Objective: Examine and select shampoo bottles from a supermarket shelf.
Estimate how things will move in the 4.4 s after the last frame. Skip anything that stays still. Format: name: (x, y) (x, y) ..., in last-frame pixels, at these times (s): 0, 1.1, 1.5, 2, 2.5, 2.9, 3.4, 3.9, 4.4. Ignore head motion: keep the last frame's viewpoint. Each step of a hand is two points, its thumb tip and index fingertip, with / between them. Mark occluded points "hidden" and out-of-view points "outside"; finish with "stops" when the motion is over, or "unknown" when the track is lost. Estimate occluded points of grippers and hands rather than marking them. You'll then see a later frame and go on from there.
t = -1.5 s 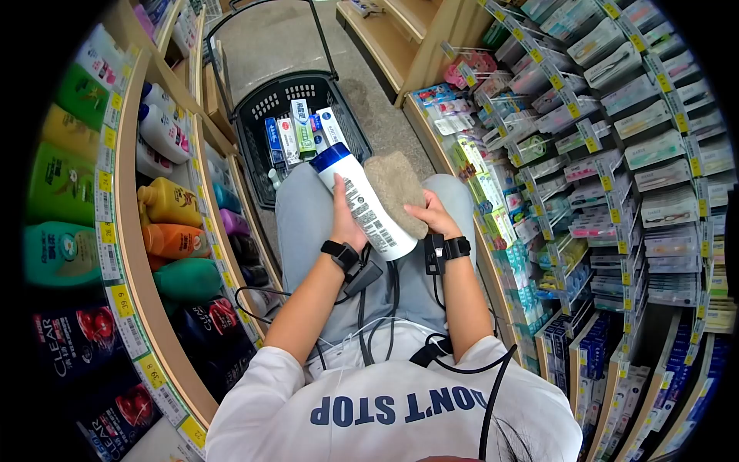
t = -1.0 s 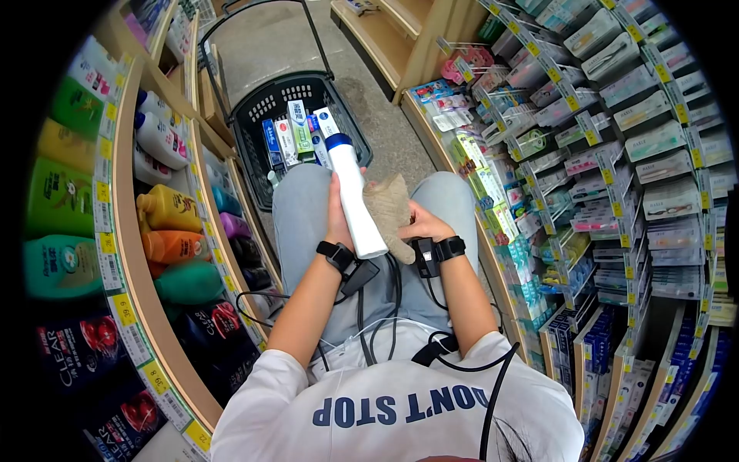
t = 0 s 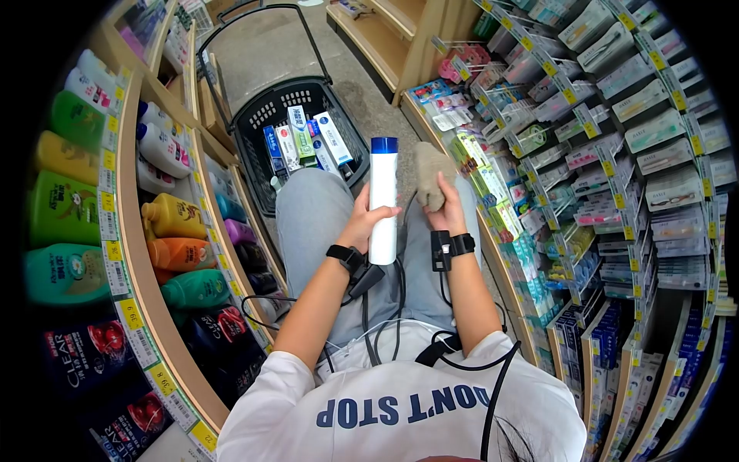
white shampoo bottle with blue cap: (383, 201) (389, 200) (352, 194) (336, 192) (334, 191) (334, 193) (348, 190) (377, 201) (389, 197)
folded beige cloth: (431, 176) (428, 176) (410, 188) (414, 196) (409, 209) (408, 186) (402, 197) (409, 196) (415, 194)
left hand: (395, 209)/(389, 183) (401, 230)/(396, 192) (359, 201)/(347, 164) (311, 180)/(324, 162) (319, 178)/(325, 164) (313, 181)/(324, 162) (329, 176)/(353, 167) (374, 190)/(377, 182) (389, 191)/(371, 174)
right hand: (442, 174)/(430, 169) (412, 187)/(413, 177) (412, 191)/(407, 183) (412, 213)/(404, 189) (402, 225)/(396, 193) (408, 197)/(403, 184) (407, 218)/(397, 190) (397, 228)/(389, 199) (394, 214)/(391, 193)

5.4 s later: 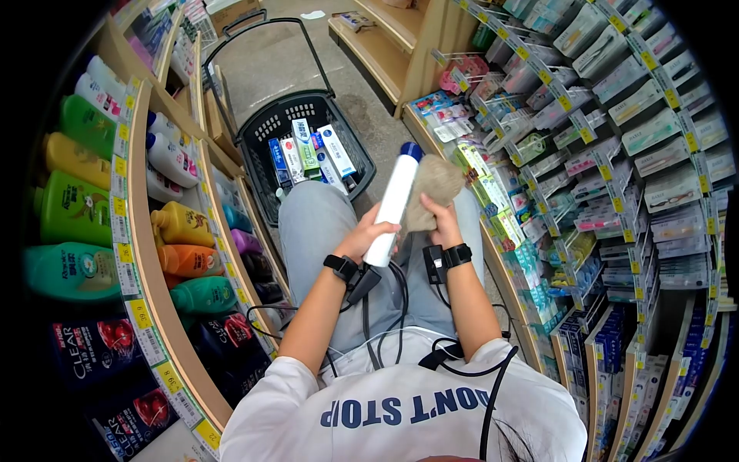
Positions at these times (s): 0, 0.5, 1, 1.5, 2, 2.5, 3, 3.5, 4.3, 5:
white shampoo bottle with blue cap: (393, 204) (363, 193) (395, 208) (374, 196) (381, 199) (387, 202) (379, 214) (389, 216) (372, 208) (374, 213)
folded beige cloth: (434, 191) (395, 221) (435, 190) (403, 212) (422, 193) (417, 201) (407, 214) (425, 191) (406, 207) (406, 200)
left hand: (397, 226)/(398, 209) (355, 188)/(383, 194) (396, 206)/(401, 206) (380, 203)/(383, 191) (373, 197)/(382, 192) (374, 196)/(383, 188) (377, 200)/(381, 193) (395, 210)/(392, 196) (373, 202)/(379, 203) (356, 192)/(377, 194)
right hand: (424, 197)/(424, 185) (394, 234)/(387, 221) (420, 199)/(423, 186) (402, 223)/(400, 199) (413, 197)/(412, 190) (408, 206)/(402, 196) (405, 223)/(398, 201) (412, 200)/(413, 191) (404, 214)/(401, 200) (407, 209)/(403, 204)

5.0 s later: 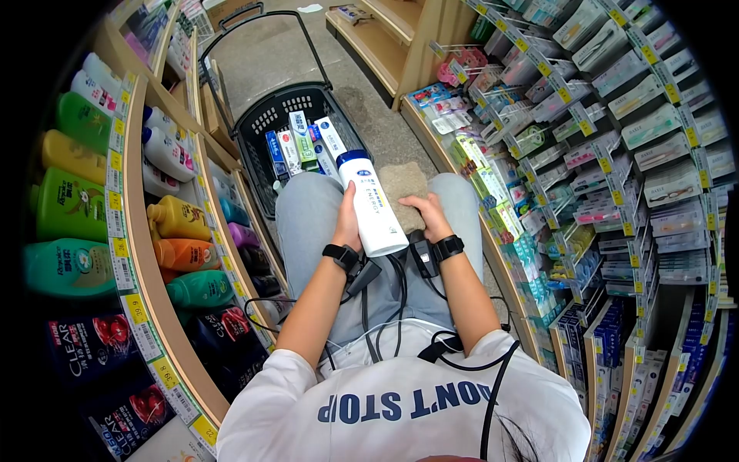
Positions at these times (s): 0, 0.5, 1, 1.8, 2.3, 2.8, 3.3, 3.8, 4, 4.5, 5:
white shampoo bottle with blue cap: (372, 203) (391, 211) (381, 202) (359, 206) (373, 201) (373, 199) (359, 197) (360, 198) (358, 199) (369, 197) (377, 196)
folded beige cloth: (404, 191) (413, 206) (408, 190) (395, 209) (405, 189) (405, 192) (391, 210) (390, 214) (388, 214) (400, 195) (404, 193)
left hand: (353, 182)/(374, 184) (375, 188)/(393, 195) (382, 190)/(376, 188) (353, 181)/(372, 182) (374, 192)/(383, 194) (371, 190)/(384, 192) (358, 183)/(381, 185) (356, 183)/(381, 186) (353, 183)/(378, 186) (355, 182)/(375, 182) (369, 193)/(366, 178)
right hand: (405, 200)/(401, 194) (398, 205)/(396, 201) (400, 203)/(397, 197) (403, 225)/(394, 195) (402, 198)/(398, 194) (399, 203)/(397, 192) (393, 222)/(385, 204) (392, 225)/(385, 202) (391, 227)/(383, 208) (395, 199)/(395, 194) (396, 202)/(397, 195)

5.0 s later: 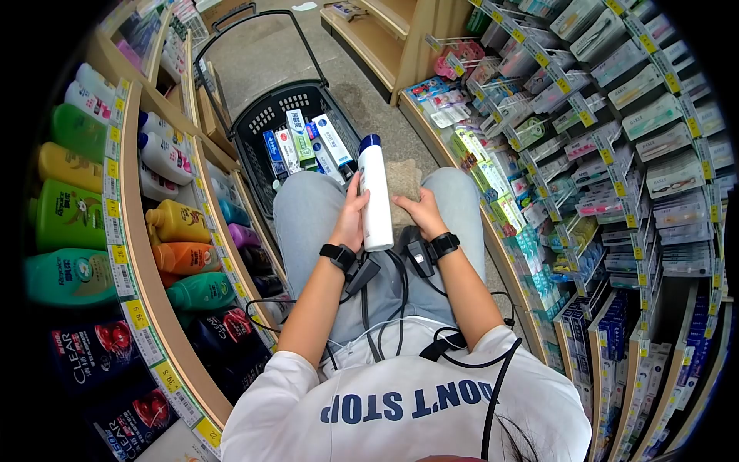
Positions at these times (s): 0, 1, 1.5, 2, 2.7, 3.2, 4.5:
white shampoo bottle with blue cap: (375, 193) (374, 187) (387, 193) (379, 191) (347, 181) (370, 181) (384, 196)
folded beige cloth: (403, 188) (409, 182) (423, 181) (414, 192) (396, 195) (406, 187) (416, 188)
left hand: (367, 190)/(364, 175) (374, 194)/(371, 179) (377, 185)/(385, 177) (369, 184)/(375, 175) (328, 180)/(339, 171) (349, 178)/(358, 165) (392, 214)/(388, 183)
right hand: (394, 198)/(396, 191) (398, 194)/(401, 183) (407, 182)/(409, 173) (399, 189)/(399, 181) (398, 199)/(393, 184) (401, 189)/(399, 180) (406, 186)/(404, 183)

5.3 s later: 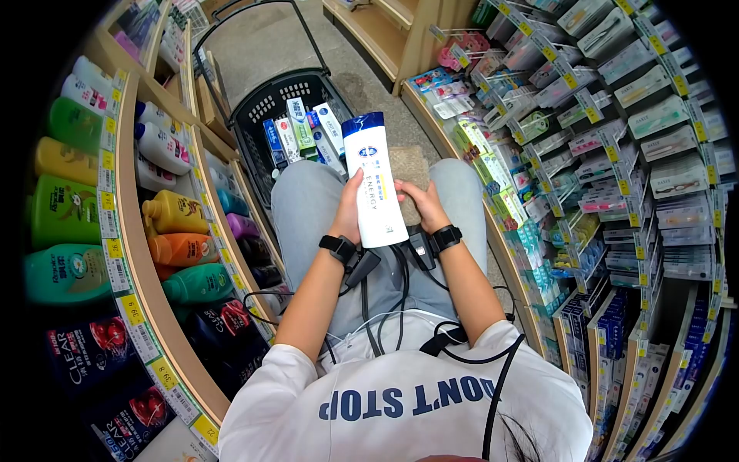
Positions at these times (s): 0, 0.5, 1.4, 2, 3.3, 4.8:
left hand: (360, 170)/(391, 174) (378, 184)/(386, 176) (369, 176)/(382, 176) (389, 198)/(385, 178) (345, 167)/(378, 174) (375, 177)/(380, 169)
right hand: (401, 182)/(397, 179) (400, 185)/(397, 177) (396, 187)/(392, 180) (398, 186)/(394, 180) (394, 187)/(392, 181) (405, 180)/(409, 169)

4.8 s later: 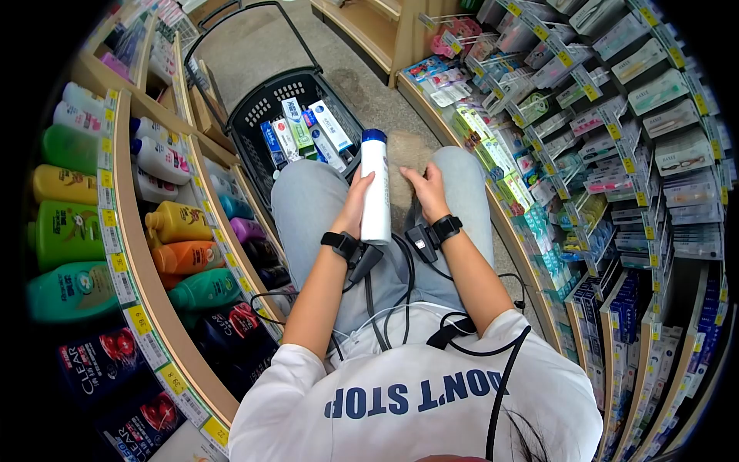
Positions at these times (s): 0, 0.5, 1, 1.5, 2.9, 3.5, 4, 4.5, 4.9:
folded beige cloth: (408, 165) (391, 189) (390, 202) (389, 200) (396, 192) (407, 174) (395, 180) (389, 196) (389, 200)
left hand: (371, 171)/(376, 163) (357, 172)/(363, 167) (360, 173)/(368, 169) (360, 174)/(366, 168) (372, 179)/(383, 171) (374, 172)/(385, 175) (362, 171)/(380, 178) (355, 168)/(378, 170) (359, 171)/(375, 172)
right hand: (402, 171)/(406, 160) (391, 209)/(386, 191) (396, 221)/(388, 205) (393, 214)/(384, 192) (399, 199)/(391, 179) (405, 174)/(403, 161) (394, 186)/(391, 174) (393, 211)/(384, 194) (396, 218)/(386, 203)

